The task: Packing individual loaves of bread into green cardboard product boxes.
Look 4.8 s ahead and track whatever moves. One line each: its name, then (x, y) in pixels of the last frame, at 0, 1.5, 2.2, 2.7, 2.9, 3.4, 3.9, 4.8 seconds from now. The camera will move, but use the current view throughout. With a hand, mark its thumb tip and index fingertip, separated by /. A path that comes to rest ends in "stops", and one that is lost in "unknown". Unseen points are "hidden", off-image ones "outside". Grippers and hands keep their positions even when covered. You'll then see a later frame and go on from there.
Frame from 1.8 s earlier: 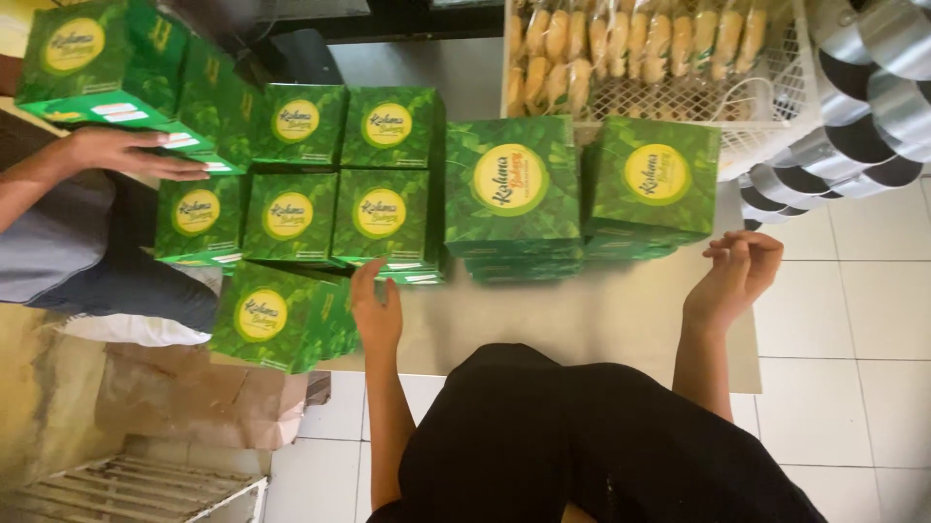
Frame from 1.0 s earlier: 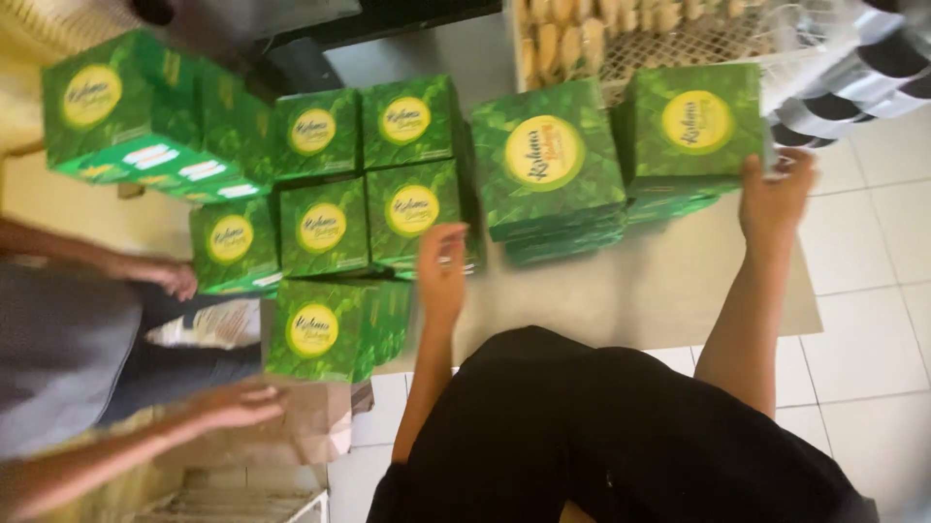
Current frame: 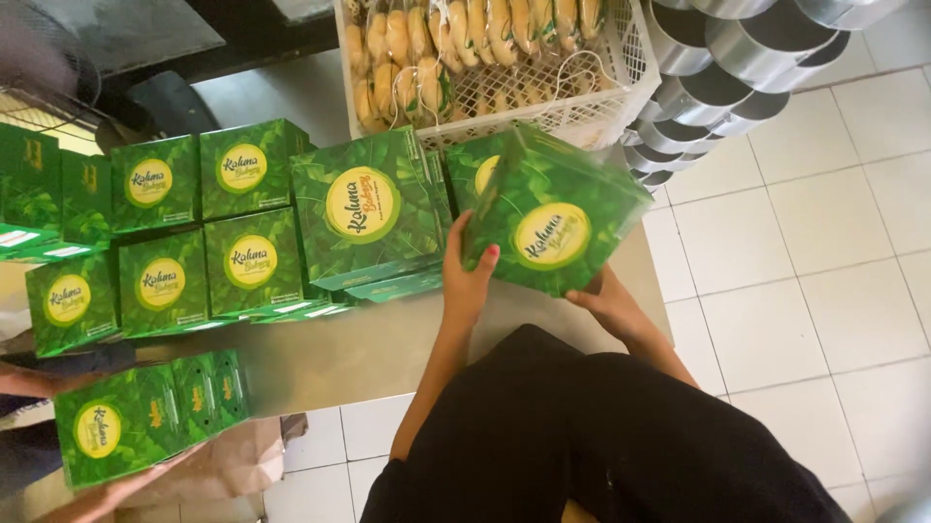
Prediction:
green cardboard bakery box: (556, 215) (617, 264) (586, 264) (596, 272) (607, 261) (567, 257) (337, 221) (355, 191)
left hand: (490, 245)/(457, 211) (531, 234)/(550, 208) (525, 289)/(545, 254) (528, 265)/(545, 238) (551, 314)/(533, 235) (510, 305)/(483, 256) (329, 305)/(314, 276) (323, 232)/(336, 223)
right hand: (570, 295)/(573, 247) (612, 300)/(577, 253) (566, 304)/(562, 260) (621, 276)/(590, 246) (629, 258)/(598, 231) (618, 295)/(600, 253) (637, 110)/(629, 115) (450, 106)/(475, 113)

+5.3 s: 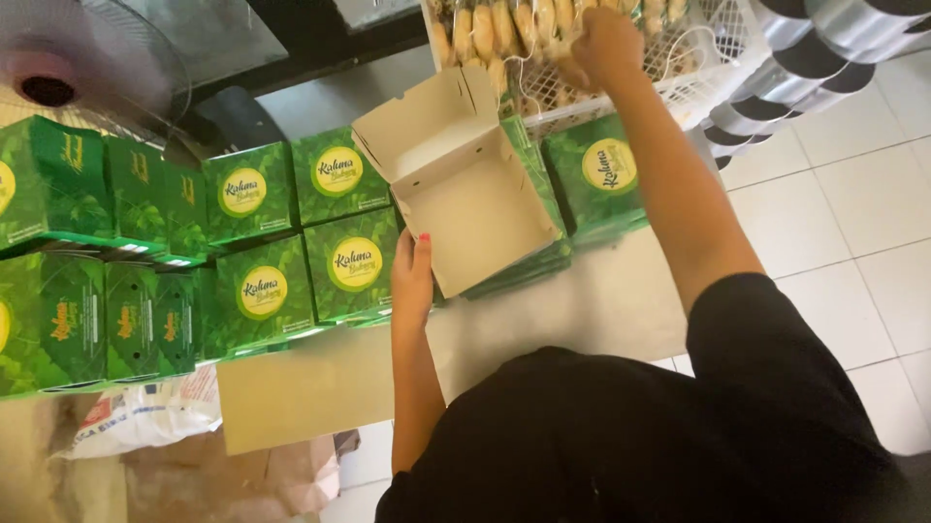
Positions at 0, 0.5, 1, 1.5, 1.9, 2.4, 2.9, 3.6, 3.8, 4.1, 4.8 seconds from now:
green cardboard bakery box: (458, 186) (459, 191) (450, 193) (470, 191) (468, 180) (493, 217) (486, 226) (458, 221) (441, 217) (358, 214) (225, 192)
round bread in clear wrapper: (570, 67) (554, 144) (468, 244) (494, 225) (494, 225) hidden hidden hidden hidden hidden hidden
left hand: (423, 236)/(421, 223) (425, 238)/(425, 227) (422, 242)/(429, 231) (437, 236)/(419, 224) (388, 161)/(382, 164) (419, 221)/(402, 209) (418, 238)/(399, 212) (428, 277)/(387, 229) (395, 290)/(363, 263) (328, 280)/(333, 248) (185, 225)/(213, 231)
right hand: (581, 46)/(586, 42) (592, 93)/(598, 95) (413, 215)/(429, 210) (505, 112)/(523, 99) (522, 115)/(532, 101) (538, 169)/(535, 142) (562, 227)/(551, 176) (517, 268)/(542, 233) (504, 261)/(531, 232) (454, 287)/(469, 245) (546, 251)/(555, 226)

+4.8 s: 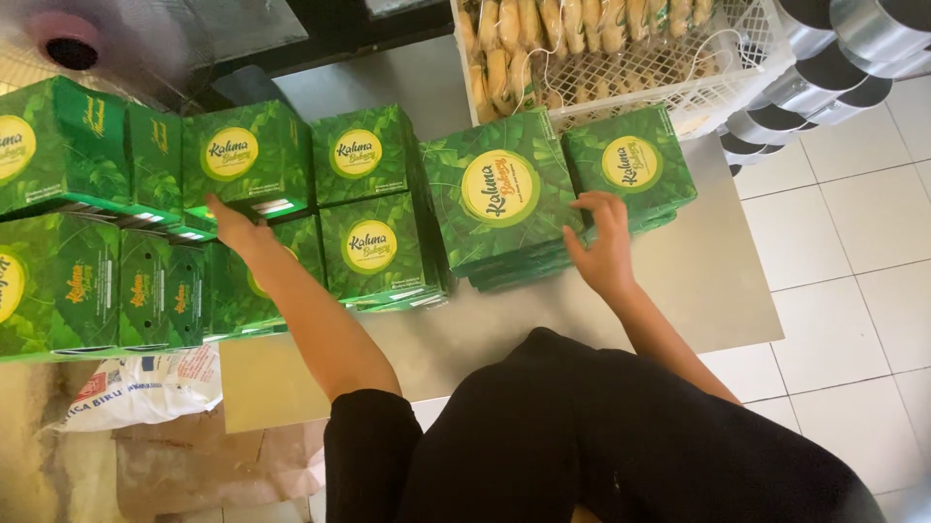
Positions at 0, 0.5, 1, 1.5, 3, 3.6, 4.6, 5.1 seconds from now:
green cardboard bakery box: (628, 166) (628, 166) (628, 166) (628, 166) (638, 154) (569, 182) (521, 209) (505, 213)
left hand: (203, 193)/(229, 203) (206, 193)/(231, 204) (204, 192)/(214, 224) (406, 200)/(351, 185) (467, 228)/(442, 214) (496, 236)/(472, 204) (419, 241)/(407, 217) (386, 250)/(396, 230)
right hand: (567, 230)/(577, 205) (564, 237)/(575, 206) (562, 234)/(579, 199) (569, 224)/(582, 195) (701, 176)/(702, 168) (615, 243)/(617, 208) (577, 254)/(569, 254) (541, 259)/(525, 247)

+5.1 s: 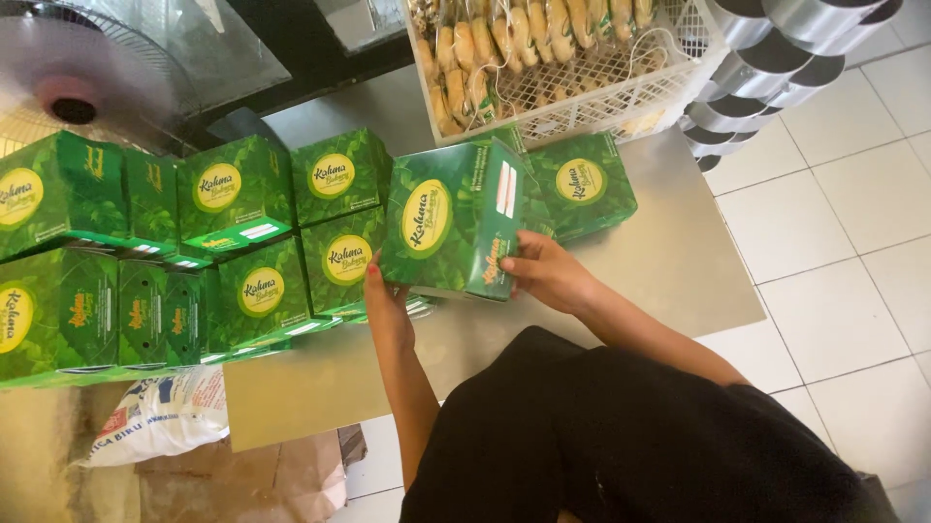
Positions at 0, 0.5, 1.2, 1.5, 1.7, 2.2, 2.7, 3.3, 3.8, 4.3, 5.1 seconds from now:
green cardboard bakery box: (451, 221) (449, 207) (413, 221) (408, 217) (407, 216) (405, 223) (406, 223) (404, 221) (399, 223) (407, 217) (404, 208)
round bread in clear wrapper: (479, 92) (479, 92) (479, 92) (479, 92) (479, 92) (470, 85) (461, 77) (461, 77) (445, 35) (473, 85) (469, 205)
left hand: (369, 268)/(380, 249) (445, 283)/(374, 243) (395, 292)/(353, 287) (373, 289)/(346, 280) (374, 289)/(354, 277) (378, 294)/(368, 283) (380, 299)/(363, 287) (381, 297)/(371, 292) (377, 291)/(360, 287) (387, 291)/(362, 274) (395, 287)/(353, 257)
right hand: (508, 262)/(495, 252) (474, 237)/(460, 226) (519, 126)/(502, 150) (508, 66)/(503, 70) (504, 97)/(505, 93) (490, 111)/(497, 97) (471, 71)/(469, 65) (463, 104)/(475, 94) (460, 44)/(469, 42) (523, 94)/(531, 98) (513, 205)/(520, 199)

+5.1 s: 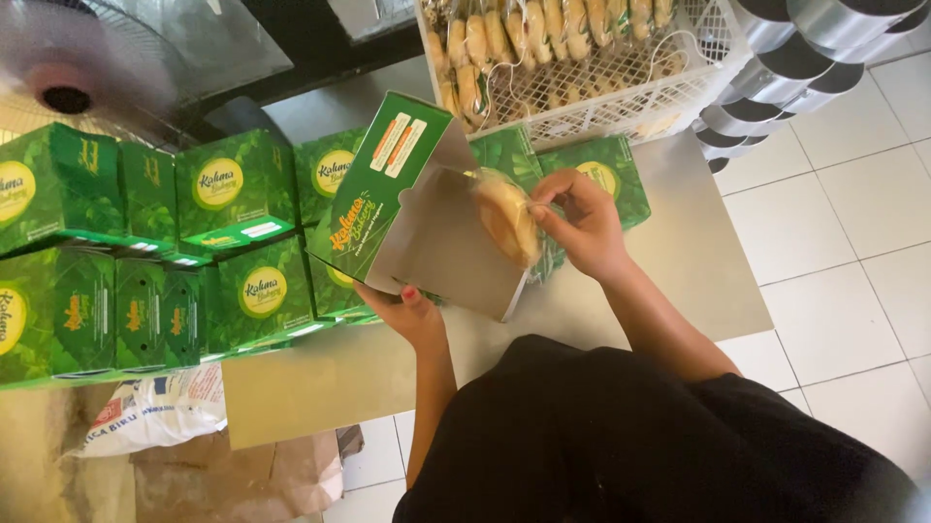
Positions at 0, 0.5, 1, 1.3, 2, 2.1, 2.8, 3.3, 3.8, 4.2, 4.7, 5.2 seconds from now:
green cardboard bakery box: (419, 211) (436, 217) (443, 215) (488, 226) (489, 240) (490, 242) (478, 237) (452, 236) (430, 235) (240, 187) (211, 173) (206, 166)
round bread in clear wrapper: (505, 218) (468, 244) (468, 271) hidden hidden hidden hidden hidden hidden hidden hidden hidden
left hand: (409, 294)/(362, 260) (425, 306)/(375, 261) (430, 306)/(376, 261) (468, 301)/(408, 261) (470, 309)/(452, 275) (471, 308)/(456, 274) (445, 296)/(426, 270) (397, 294)/(398, 272) (385, 282)/(398, 262) (205, 248)/(218, 223) (152, 225)/(176, 225) (149, 213)/(210, 222)
right hand: (536, 211)/(543, 205) (476, 272)/(478, 263) (478, 251)/(464, 241) (524, 181)/(522, 142) (560, 175)/(545, 173) (549, 211)/(537, 204) (548, 245)/(557, 213) (528, 289)/(524, 250) (513, 309)/(493, 278) (528, 281)/(516, 254) stops

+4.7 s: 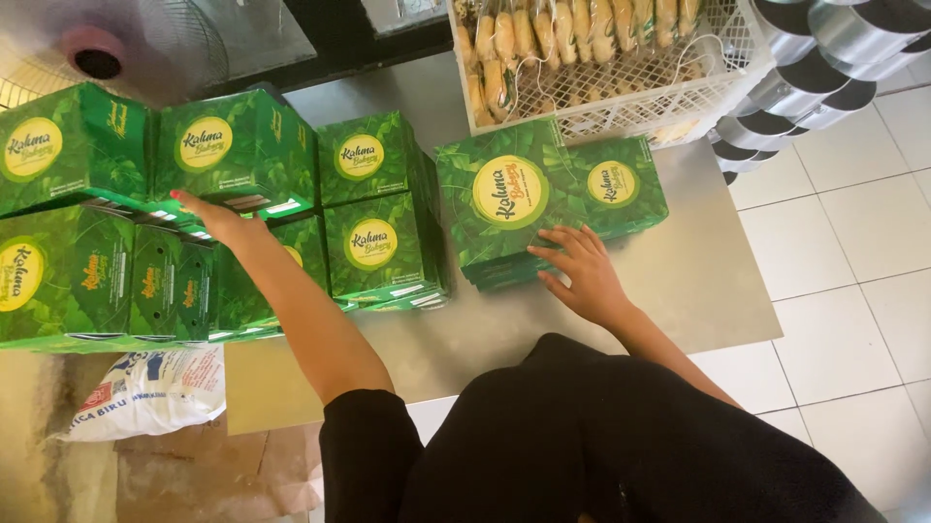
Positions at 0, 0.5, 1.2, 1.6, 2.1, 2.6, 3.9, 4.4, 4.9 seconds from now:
green cardboard bakery box: (612, 186) (612, 186) (612, 186) (612, 186) (607, 182) (620, 162) (536, 191) (535, 186) (549, 186)
left hand: (168, 196)/(190, 199) (167, 184)/(223, 199) (387, 233)/(367, 221) (455, 246)/(448, 233) (455, 245)/(449, 233) (456, 245)/(447, 235) (478, 248)/(460, 220) (471, 242)/(453, 220) (469, 242)/(459, 218)
right hand: (541, 277)/(531, 249) (541, 278)/(529, 248) (587, 231)/(591, 210) (619, 209)/(630, 196) (646, 208)/(654, 208) (676, 188)/(692, 179) (615, 228)/(606, 214) (644, 230)/(631, 207) (625, 244)/(587, 197)

